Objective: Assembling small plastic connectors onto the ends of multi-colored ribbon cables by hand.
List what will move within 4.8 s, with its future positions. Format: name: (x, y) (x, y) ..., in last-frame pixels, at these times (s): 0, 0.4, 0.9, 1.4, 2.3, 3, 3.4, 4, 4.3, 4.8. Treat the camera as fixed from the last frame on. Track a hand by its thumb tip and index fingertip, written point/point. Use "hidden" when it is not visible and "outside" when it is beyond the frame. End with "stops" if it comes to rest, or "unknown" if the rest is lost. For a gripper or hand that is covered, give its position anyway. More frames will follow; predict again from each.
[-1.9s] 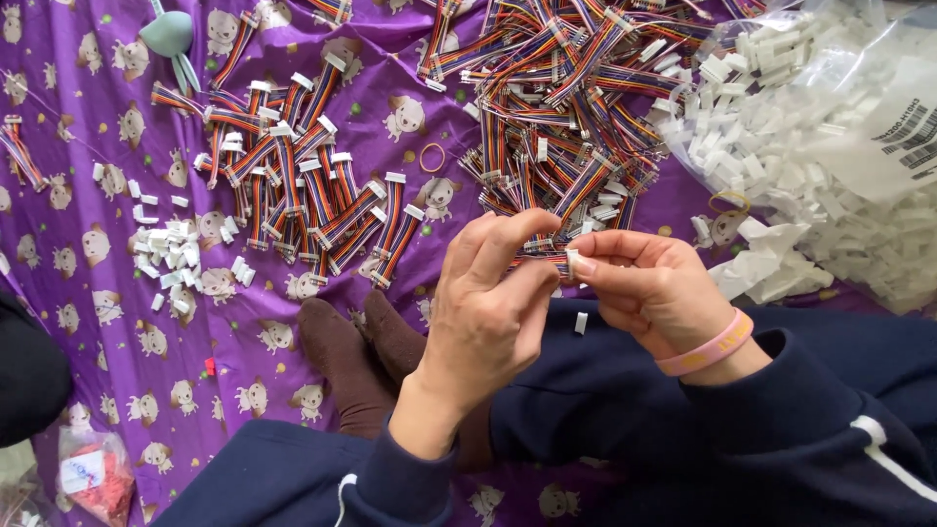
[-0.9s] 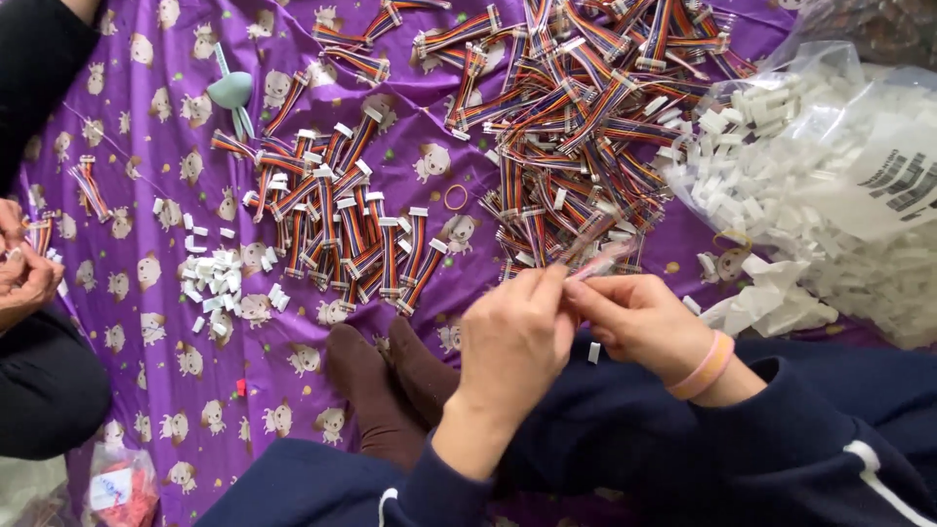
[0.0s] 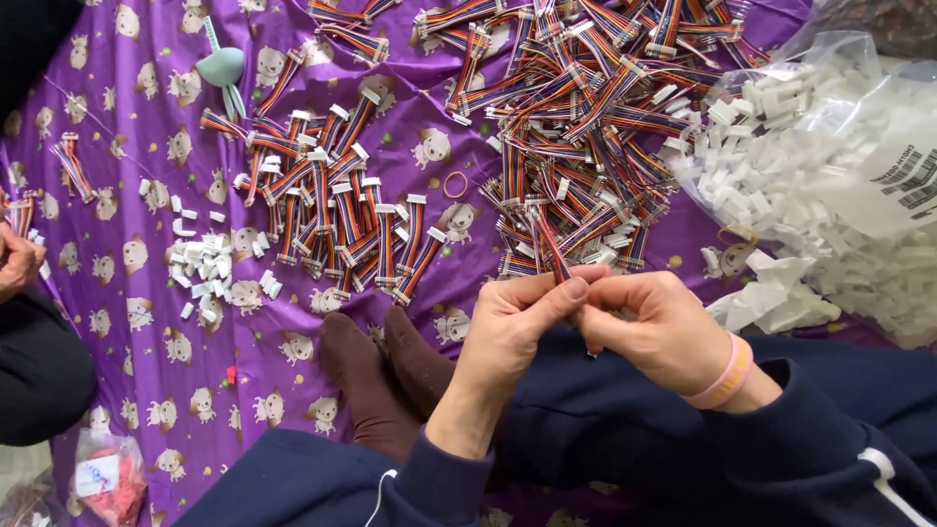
multi-colored ribbon cable: (559, 266) (529, 299) (570, 353) (545, 273) (551, 349) (548, 334) (540, 325) (544, 306) (540, 317) (548, 316)
white plastic connector: hidden hidden hidden hidden (581, 333) (572, 324) (564, 320) (563, 299) (566, 307) (568, 308)
left hand: (578, 285)/(595, 268) (524, 259)/(549, 248) (590, 310)/(615, 320) (538, 261)/(548, 260) (549, 358)/(561, 365) (549, 345)/(552, 361) (546, 346)/(548, 356) (556, 319)/(560, 329) (538, 303)/(545, 323) (545, 323)/(549, 343)
right hand: (568, 316)/(577, 344) (571, 339)/(557, 346) (584, 299)/(579, 302) (577, 346)/(614, 357) (601, 339)/(584, 321) (597, 328)/(574, 313) (584, 323)/(567, 310) (579, 310)/(569, 298) (583, 314)/(570, 299) (580, 318)/(570, 303)

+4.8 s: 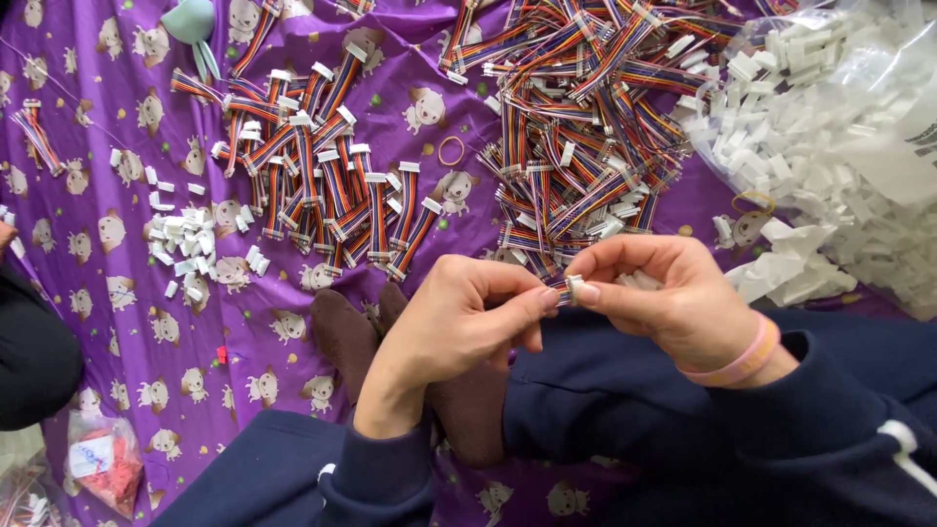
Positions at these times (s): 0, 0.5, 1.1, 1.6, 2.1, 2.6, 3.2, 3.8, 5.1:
multi-colored ribbon cable: (553, 297) (548, 297) (552, 279) (455, 230) (365, 233) stops
white plastic connector: (575, 287) (567, 297) (573, 279) (490, 233) (391, 203) stops
multi-colored ribbon cable: hidden hidden hidden hidden (591, 213) (569, 238) (552, 222) (542, 231) (575, 258)
handful of white connectors: (637, 281) (628, 291) (632, 280) hidden hidden hidden hidden hidden (638, 257)
left hand: (549, 301)/(554, 323) (541, 311)/(529, 328) (549, 286)/(541, 288) (467, 246)/(459, 239) (575, 226)/(569, 215) (545, 263)/(550, 241) (581, 262)/(607, 238) (554, 223)/(579, 221) (560, 255)/(571, 261)
right hand: (586, 295)/(575, 279) (575, 306)/(562, 291) (582, 290)/(571, 273) (623, 229)/(613, 216) (694, 179)/(673, 172) (626, 240)/(609, 245) (591, 279)/(568, 264) (562, 306)/(570, 325) (630, 222)/(600, 195)

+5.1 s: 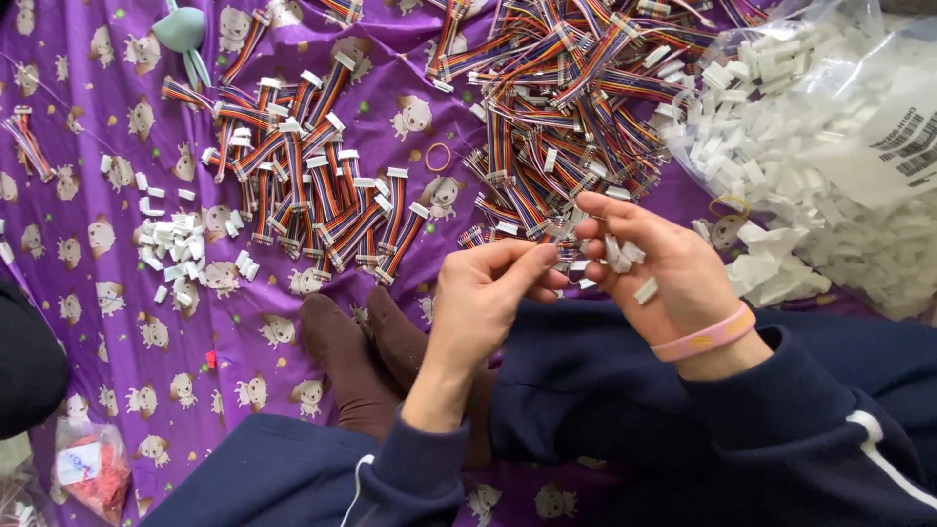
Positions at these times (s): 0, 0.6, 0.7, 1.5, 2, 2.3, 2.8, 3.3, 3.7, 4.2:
multi-colored ribbon cable: (562, 256) (567, 267) (568, 267) (547, 293) (547, 293) (546, 290) (545, 285) (547, 282) (543, 282) (542, 274)
white plastic connector: hidden (565, 249) (564, 252) (577, 279) (575, 275) (572, 275) (571, 271) (573, 271) (568, 271) (563, 268)
handful of white connectors: (624, 256) (625, 295) (628, 295) (657, 301) (656, 301) (652, 302) (646, 297) (628, 262) (624, 261) (617, 263)
left hand: (548, 253)/(559, 259) (559, 277)/(576, 278) (557, 278)/(574, 277) (543, 300)/(552, 313) (540, 302)/(546, 315) (541, 295)/(545, 312) (542, 295)/(546, 312) (544, 290)/(548, 308) stops
right hand: (615, 222)/(586, 196) (595, 264)/(560, 231) (596, 266)/(557, 239) (601, 282)/(574, 265) (595, 279)/(571, 264) (594, 283)/(570, 267) (590, 276)/(570, 263) (592, 277)/(571, 260) (582, 278)/(564, 263) (570, 277)/(561, 265)

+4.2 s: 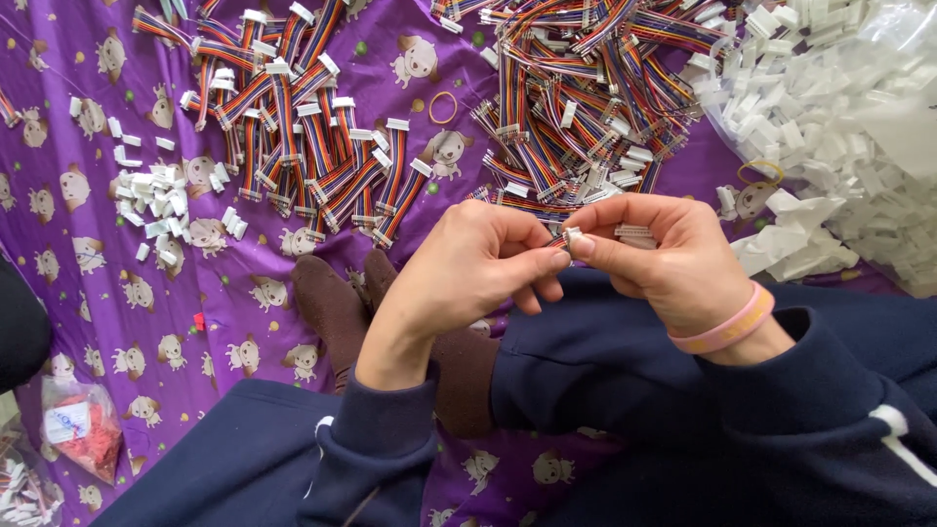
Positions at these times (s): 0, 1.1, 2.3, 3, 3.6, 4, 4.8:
multi-colored ribbon cable: (550, 244) (553, 231) (371, 153) (364, 129) stops
white plastic connector: (572, 239) (575, 235) (371, 122) (360, 86) stops
multi-colored ribbon cable: hidden hidden (497, 239) (549, 227) (539, 234) (545, 171) (563, 297)
left hand: (559, 261)/(558, 280) (556, 247)/(550, 269) (409, 197)/(376, 163) (522, 246)/(546, 230) (510, 214)/(505, 208) (588, 213)/(600, 198) (587, 264)/(618, 263)
right hand: (582, 248)/(572, 235) (586, 245)/(574, 226) (625, 187)/(598, 201) (589, 197)/(559, 206) (576, 269)/(561, 253) (573, 246)/(576, 256) (601, 222)/(574, 234)

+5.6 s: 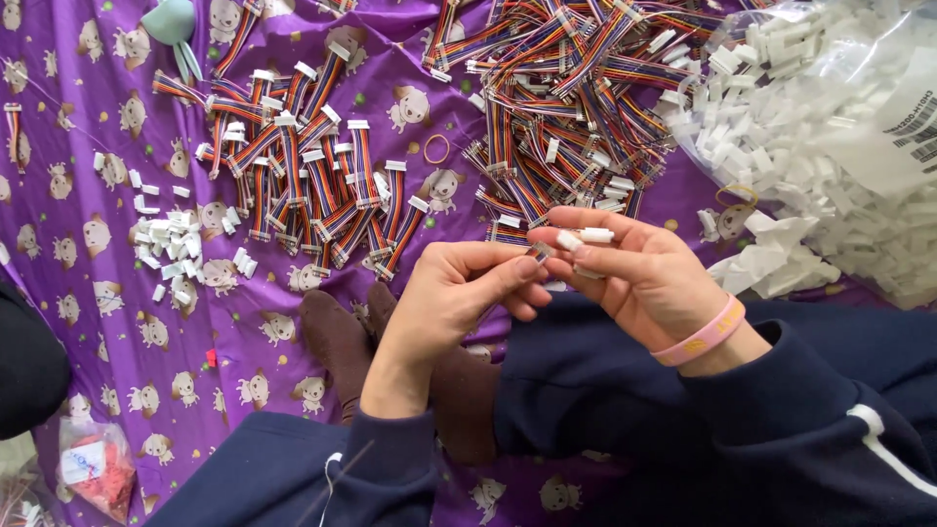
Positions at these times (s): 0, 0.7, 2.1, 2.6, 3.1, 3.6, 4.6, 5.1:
multi-colored ribbon cable: (530, 261) (533, 309) (536, 307) (535, 299) stops
white plastic connector: (570, 242) (554, 301) (563, 290) stops
handful of white connectors: (593, 252) hidden (603, 274) (601, 271) hidden hidden (602, 278) (604, 279)
left hand: (529, 265)/(548, 268) (535, 317)/(547, 319) (531, 310)/(542, 325) (527, 304)/(534, 317) stops
right hand: (585, 255)/(558, 214) (558, 332)/(550, 314) (574, 292)/(551, 274) (577, 290)/(550, 272) (573, 289)/(549, 267) (569, 291)/(546, 272) (561, 293)/(546, 281) (571, 287)/(553, 276)

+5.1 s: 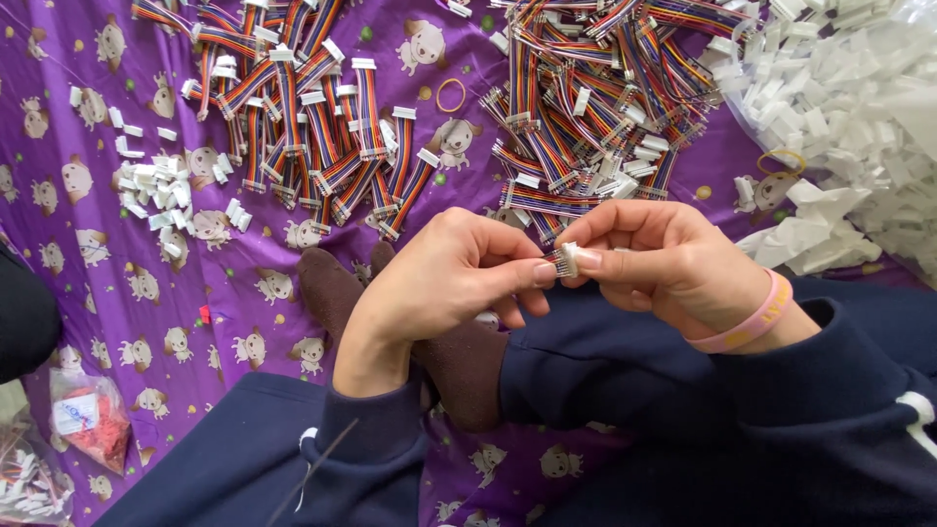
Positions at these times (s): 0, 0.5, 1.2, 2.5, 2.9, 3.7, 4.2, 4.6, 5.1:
multi-colored ribbon cable: (546, 266) (548, 264) (552, 242) (558, 229) (387, 137) stops
white plastic connector: (571, 258) (571, 261) (572, 247) (581, 233) (371, 97) stops
multi-colored ribbon cable: hidden hidden hidden hidden hidden (593, 161) (550, 155) (527, 210) (550, 296)
left hand: (548, 275)/(550, 290) (547, 274)/(547, 293) (553, 258)/(556, 279) (559, 239)/(553, 252) (484, 213)/(492, 180) (557, 249)/(565, 151) (548, 222)/(573, 195) (506, 179)/(537, 173) (568, 255)/(604, 253)
right hand: (591, 260)/(571, 247) (578, 269)/(570, 251) (588, 256)/(577, 241) (592, 244)/(585, 220) (644, 172)/(622, 169) (600, 210)/(580, 228) (595, 218)/(598, 247) (565, 270)/(554, 274) (594, 210)/(555, 226)

